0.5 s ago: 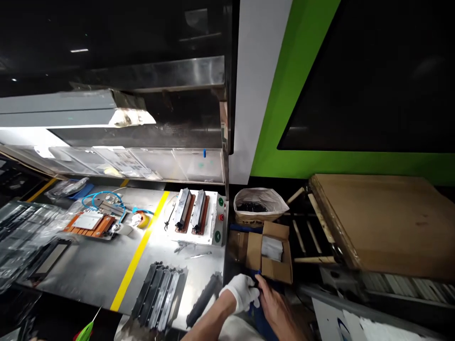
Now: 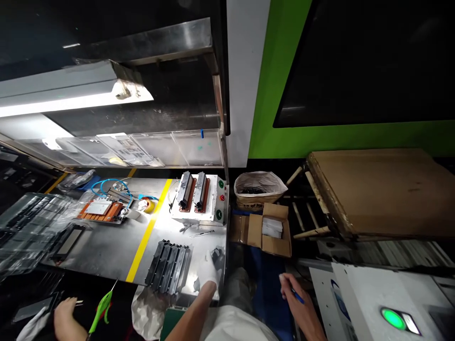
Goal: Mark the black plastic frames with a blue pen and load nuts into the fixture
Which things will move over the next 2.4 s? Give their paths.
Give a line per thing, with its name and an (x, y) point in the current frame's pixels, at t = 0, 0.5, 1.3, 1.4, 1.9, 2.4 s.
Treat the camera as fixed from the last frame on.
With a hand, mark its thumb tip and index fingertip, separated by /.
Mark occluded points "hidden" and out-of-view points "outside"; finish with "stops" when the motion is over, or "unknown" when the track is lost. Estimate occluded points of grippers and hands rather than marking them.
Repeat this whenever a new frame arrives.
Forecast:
blue pen: (296, 295) (325, 329) (328, 281) (328, 280) (327, 287) outside
black plastic frame with grey panel: (218, 265) (216, 266) (252, 321) (253, 322) (255, 333) (253, 312)
right hand: (281, 277)/(279, 281) (298, 308)/(295, 309) (305, 274)/(294, 274) (308, 274)/(293, 273) (302, 282)/(287, 278) (326, 326)/(310, 312)

